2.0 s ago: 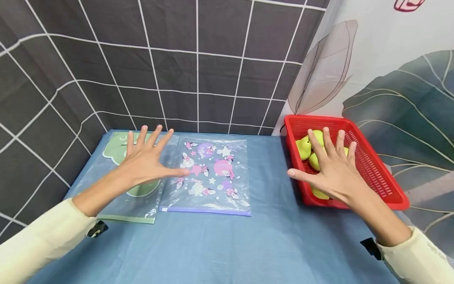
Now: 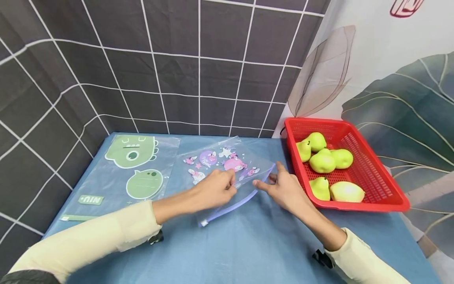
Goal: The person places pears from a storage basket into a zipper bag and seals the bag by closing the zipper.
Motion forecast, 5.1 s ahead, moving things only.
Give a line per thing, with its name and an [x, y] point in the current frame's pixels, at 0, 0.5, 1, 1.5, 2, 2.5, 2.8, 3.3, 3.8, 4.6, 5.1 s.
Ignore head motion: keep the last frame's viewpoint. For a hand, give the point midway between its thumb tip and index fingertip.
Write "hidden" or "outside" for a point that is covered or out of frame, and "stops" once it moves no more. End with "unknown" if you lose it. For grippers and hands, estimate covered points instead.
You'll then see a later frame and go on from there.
clear cartoon zipper bag with purple seal: [220, 172] [214, 183] [226, 167] [227, 169] [226, 170] [225, 170] [225, 169] [225, 168] [228, 168] [228, 169] [226, 166]
green pear: [319, 189] [319, 189] [319, 189] [319, 189] [319, 189] [319, 189] [319, 189] [319, 189] [321, 191] [298, 138] [259, 146]
left hand: [236, 190] [248, 183] [227, 143] [226, 144] [233, 146] [237, 146] [239, 145] [242, 141] [238, 140] [238, 141] [239, 135]
right hand: [268, 174] [249, 168] [270, 155] [272, 152] [269, 151] [285, 150] [310, 167] [317, 179] [321, 186] [304, 132] [264, 141]

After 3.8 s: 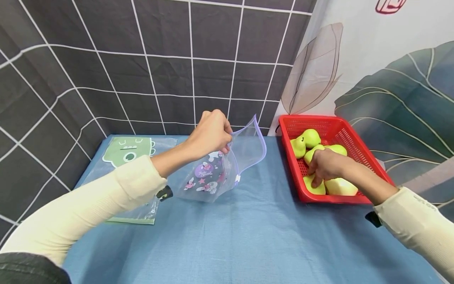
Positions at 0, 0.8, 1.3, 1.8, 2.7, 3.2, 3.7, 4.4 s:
clear cartoon zipper bag with purple seal: [222, 166] [222, 166] [220, 163] [232, 151] stops
green pear: [314, 185] [288, 133] [250, 142] [227, 162] [218, 165] stops
pale yellow pear: [342, 187] [342, 187] [342, 187] [342, 187] [342, 187] [341, 186] [340, 186] [310, 133]
left hand: [231, 138] [231, 139] [232, 133] [231, 116] [228, 113] [229, 114] stops
right hand: [314, 181] [295, 128] [256, 138] [275, 134] [339, 179] unknown

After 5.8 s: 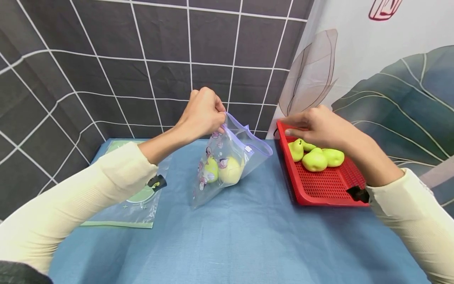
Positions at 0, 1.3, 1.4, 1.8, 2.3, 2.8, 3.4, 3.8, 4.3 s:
green pear: [314, 161] [314, 161] [314, 161] [316, 162] [327, 151] [290, 118] [257, 141] [245, 163] [244, 163]
right hand: [288, 129] [316, 154] [316, 154] [317, 156] [328, 143] [296, 116] [259, 142] [257, 144] [301, 130]

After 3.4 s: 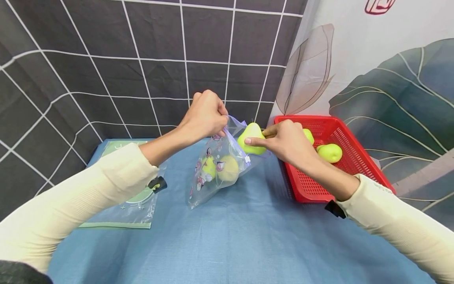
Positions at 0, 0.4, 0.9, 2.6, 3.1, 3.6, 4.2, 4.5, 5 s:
green pear: [252, 140] [241, 162] stops
green pear: [330, 153] [330, 153] [330, 153] hidden [293, 123] [245, 139] [204, 184] stops
right hand: [256, 140] [254, 142] [298, 128] unknown

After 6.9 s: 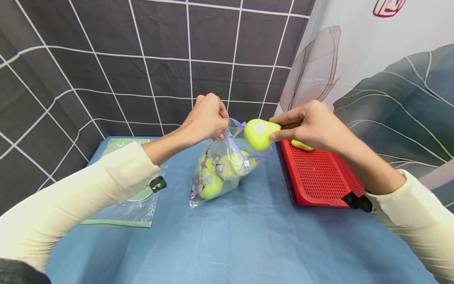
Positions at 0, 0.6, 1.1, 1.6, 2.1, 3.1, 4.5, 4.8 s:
clear cartoon zipper bag with purple seal: [226, 161] [224, 161] [225, 162] [223, 163] [224, 163] [225, 145] [227, 156] [228, 156]
green pear: [260, 134] [221, 167] [225, 175] [223, 176] [226, 174] hidden hidden hidden
left hand: [228, 121] [226, 120] [231, 121] [243, 116] [231, 119] [185, 107] [263, 129] [262, 128]
right hand: [273, 130] [253, 142] [248, 176] [245, 180] [254, 168] [273, 123] [264, 130] [265, 128]

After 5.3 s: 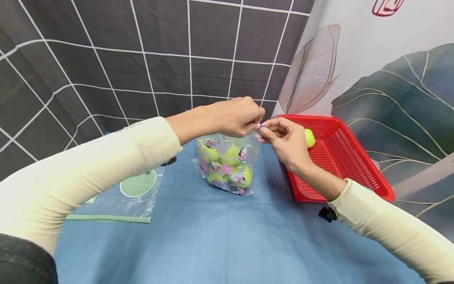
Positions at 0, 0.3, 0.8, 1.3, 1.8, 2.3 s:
left hand: [256, 124] [253, 122] [251, 125] [235, 123] [207, 126] [185, 132]
right hand: [262, 129] [259, 128] [262, 129] [268, 130] [271, 132] [271, 135]

